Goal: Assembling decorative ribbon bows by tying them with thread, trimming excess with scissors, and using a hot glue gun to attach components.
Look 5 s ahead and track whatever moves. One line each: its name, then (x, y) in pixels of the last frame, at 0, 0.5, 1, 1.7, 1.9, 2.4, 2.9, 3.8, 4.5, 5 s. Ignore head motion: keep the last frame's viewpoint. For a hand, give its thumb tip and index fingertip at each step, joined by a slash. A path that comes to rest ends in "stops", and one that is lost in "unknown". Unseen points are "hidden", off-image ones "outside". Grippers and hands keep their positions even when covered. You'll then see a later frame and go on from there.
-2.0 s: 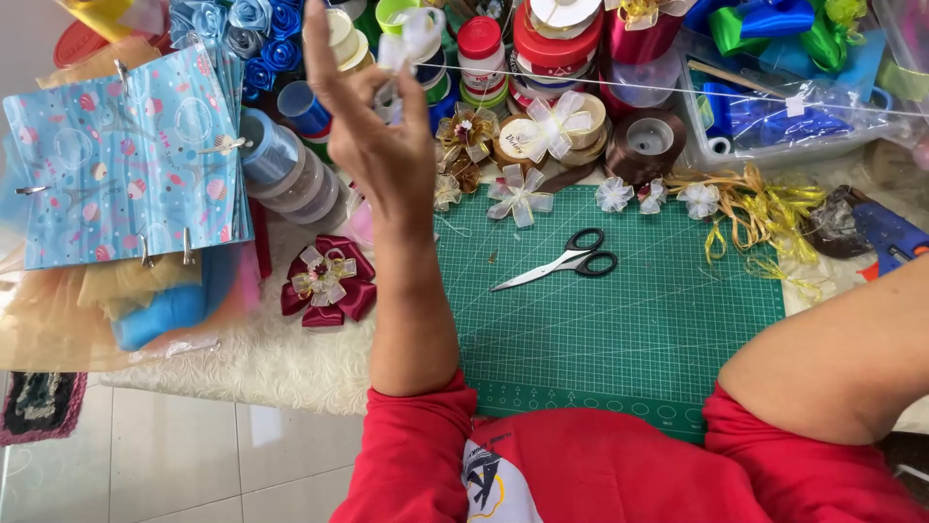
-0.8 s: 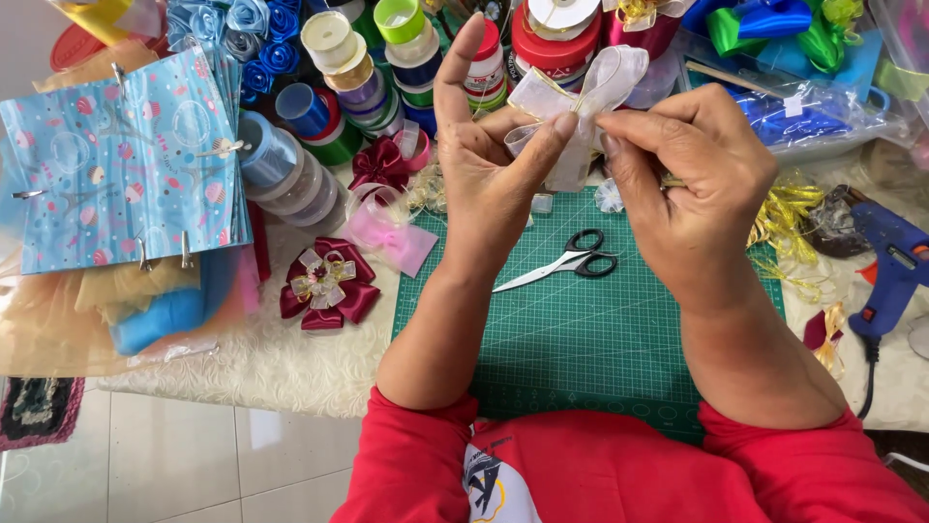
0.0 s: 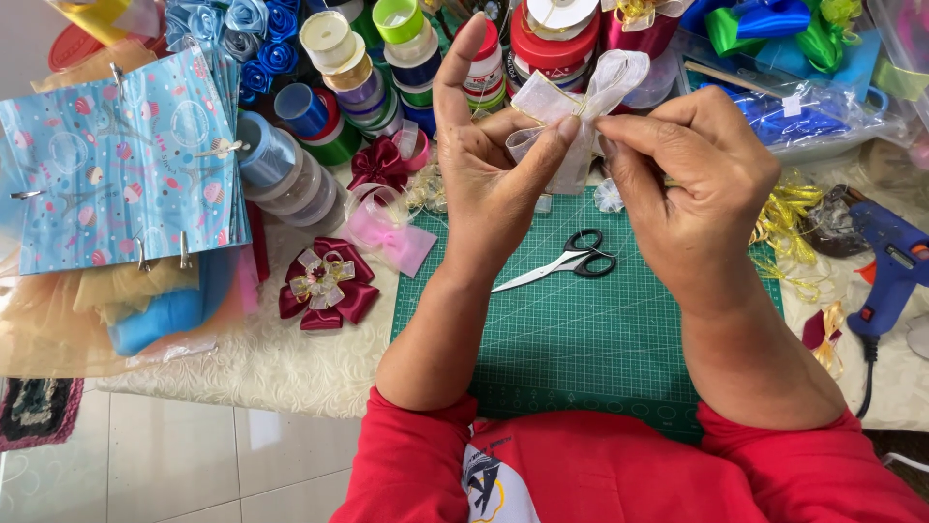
sheer white gold-edged ribbon bow: (579, 112) (578, 113) (598, 120) (612, 110) (524, 78) (384, 53) (423, 60) (585, 101) (405, 57) (328, 64)
needle with white thread: (597, 126) (594, 128) (601, 129) (646, 141) (654, 178) (462, 281) (473, 413) (602, 131) (640, 132) (635, 85)
left hand: (573, 120)/(481, 30) (570, 126)/(494, 30) (589, 129)/(504, 38) (593, 118)/(515, 46) (521, 87)/(410, 29) (377, 65)/(273, 49) (414, 69)/(307, 34) (569, 119)/(461, 54) (386, 62)/(283, 57) (311, 69)/(203, 77)
right hand: (610, 121)/(604, 116) (596, 124)/(604, 120) (598, 121)/(620, 126) (776, 148)/(768, 147) (907, 217)/(862, 206) outside (513, 402)/(489, 397) (600, 129)/(629, 115) outside unknown

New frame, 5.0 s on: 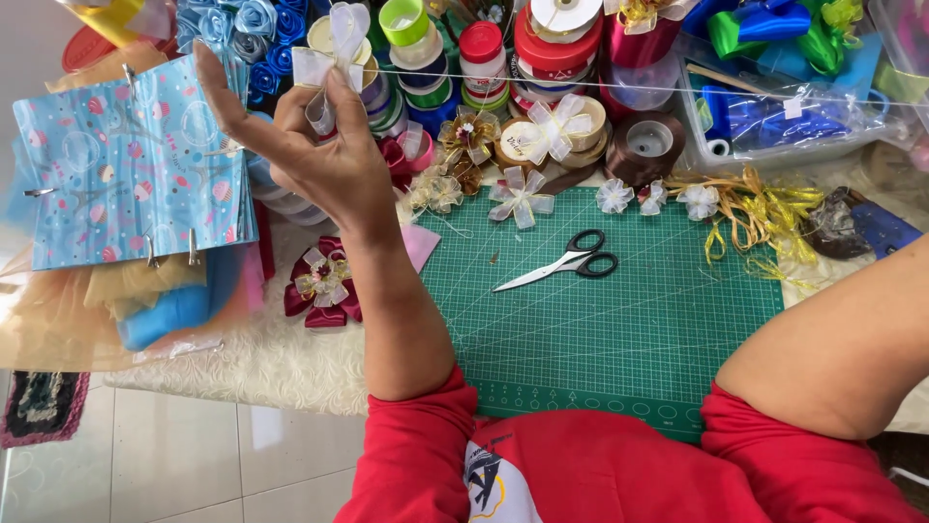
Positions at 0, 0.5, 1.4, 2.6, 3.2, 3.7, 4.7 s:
sheer white gold-edged ribbon bow: (335, 65) (369, 73) (425, 82) (413, 82) (431, 80) (471, 86) (512, 104)
black-handled scissors: (565, 261) (565, 261) (565, 261) (565, 261) (565, 261) (561, 266) (605, 165)
needle with white thread: (639, 86) (678, 161) (598, 128) (597, 131) (628, 129) stops
left hand: (319, 70)/(214, 77) (359, 74)/(238, 51) (426, 86)/(294, 34) (416, 82)/(299, 40) (437, 86)/(326, 36) (473, 94)/(383, 30) (504, 114)/(430, 33)

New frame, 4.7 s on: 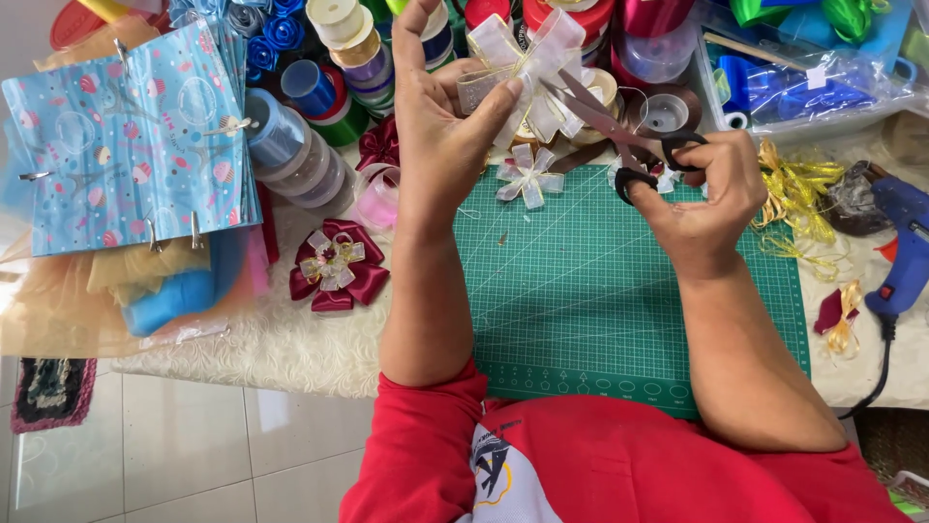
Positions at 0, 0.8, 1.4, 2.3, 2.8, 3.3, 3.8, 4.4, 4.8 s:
sheer white gold-edged ribbon bow: (525, 73) (524, 67) (548, 74) (510, 54) (646, 131) (579, 158) (560, 157) (591, 171) (584, 167)
black-handled scissors: (621, 137) (617, 138) (623, 138) (595, 226) stops
small white ribbon flower with red center: (663, 176) (663, 176) (663, 176) hidden hidden (658, 178) (628, 185) (601, 175) (595, 172)
left hand: (517, 84)/outside (517, 78)/outside (541, 85)/outside (513, 76)/outside (630, 150)/(619, 32) (578, 158)/(536, 111) (556, 168)/(542, 149) (572, 172)/(578, 160) (601, 184)/(574, 154)
right hand: (633, 184)/(683, 164) (627, 181)/(679, 166) (636, 173)/(679, 164) (625, 236)/(621, 217) (644, 148)/(643, 132) (659, 167)/(646, 149) (641, 179)/(636, 175) (614, 173)/(613, 170) (611, 178)/(607, 171)

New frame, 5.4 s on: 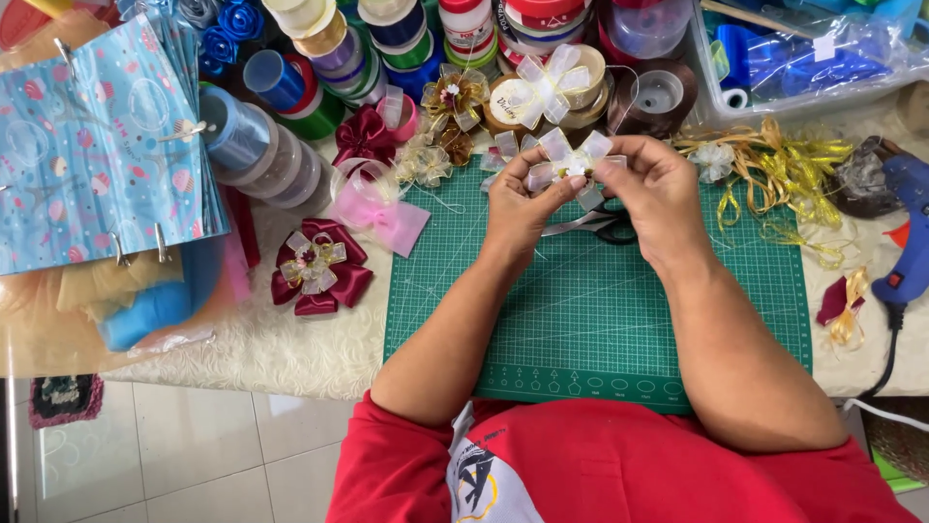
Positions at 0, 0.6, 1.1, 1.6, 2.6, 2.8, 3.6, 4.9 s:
sheer white gold-edged ribbon bow: (572, 164) (582, 186) (552, 226) stops
small white ribbon flower with red center: (576, 170) (586, 178) (579, 176) (591, 167) (581, 172) (569, 176) (604, 150) hidden
left hand: (585, 178)/(561, 149) (571, 169)/(534, 130) unknown
right hand: (597, 160)/(604, 142) (604, 173)/(605, 157) (577, 185)/(576, 162) (590, 178)/(589, 159) (579, 186)/(573, 163) (577, 188)/(565, 172) (608, 160)/(606, 142) (681, 151)/(685, 141)

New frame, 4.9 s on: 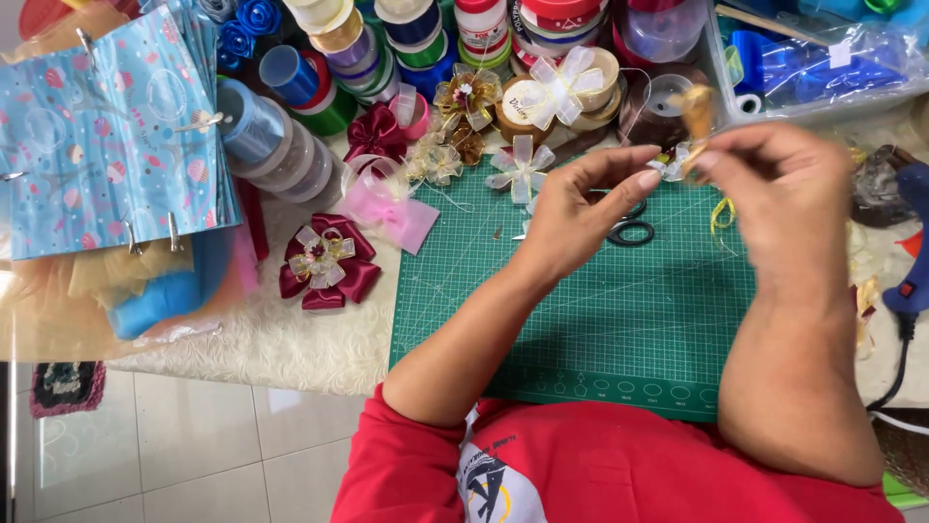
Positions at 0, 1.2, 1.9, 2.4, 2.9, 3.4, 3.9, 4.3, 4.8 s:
thin gold looped ribbon bow: (695, 131) (599, 163) (554, 158) (578, 176) (561, 165) (566, 162) (577, 167) (565, 159) (577, 168)
left hand: (653, 181)/(657, 152) (584, 175)/(585, 173) (559, 160)/(559, 161) (579, 179)/(581, 186) (564, 161)/(566, 160) (568, 161)/(563, 161) (580, 165)/(576, 167) (568, 159)/(565, 160) (580, 171)/(574, 175)
right hand: (694, 154)/(699, 144) (612, 163)/(612, 163) (599, 179)/(597, 178) (612, 162)/(614, 129) (585, 174)/(581, 183) (569, 196)/(586, 172) (609, 156)/(611, 161) (607, 161)/(610, 163) (579, 177)/(590, 162)

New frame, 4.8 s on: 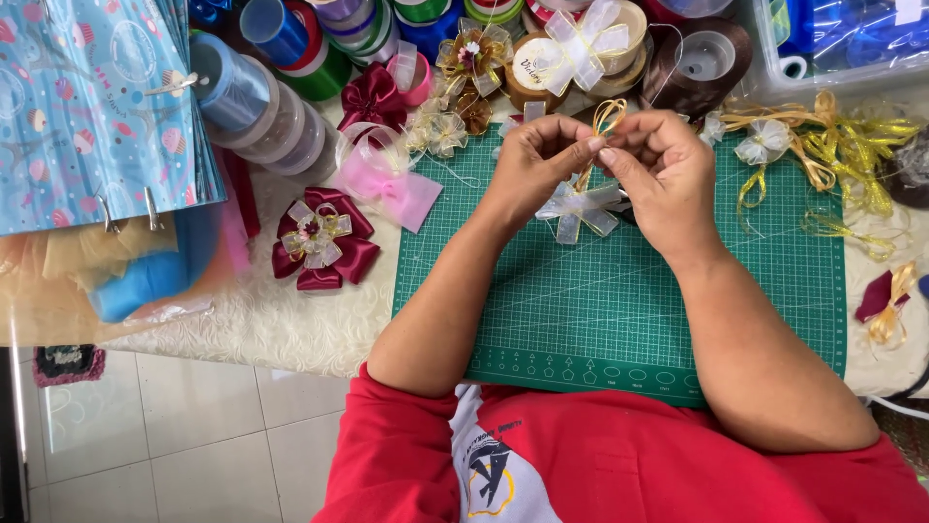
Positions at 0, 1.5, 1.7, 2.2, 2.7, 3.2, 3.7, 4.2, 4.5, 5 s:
thin gold looped ribbon bow: (598, 139) (613, 136) (617, 135) (630, 132) (612, 162) (605, 164) (646, 123) (611, 144) (617, 140) (624, 139)
left hand: (601, 143)/(595, 147) (609, 132)/(608, 134) (607, 129)/(608, 133) (604, 150)/(600, 109) (594, 141)/(598, 104) (586, 143)/(576, 80) (627, 135)/(623, 115) (601, 129)/(599, 119) (615, 142)/(605, 103) (634, 154)/(620, 121)
right hand: (600, 150)/(613, 133) (622, 136)/(619, 141) (627, 131)/(626, 137) (614, 140)/(617, 142) (602, 177)/(602, 175) (595, 181)/(594, 185) (634, 126)/(637, 126) (617, 144)/(643, 97) (620, 138)/(625, 138) (630, 126)/(631, 131)

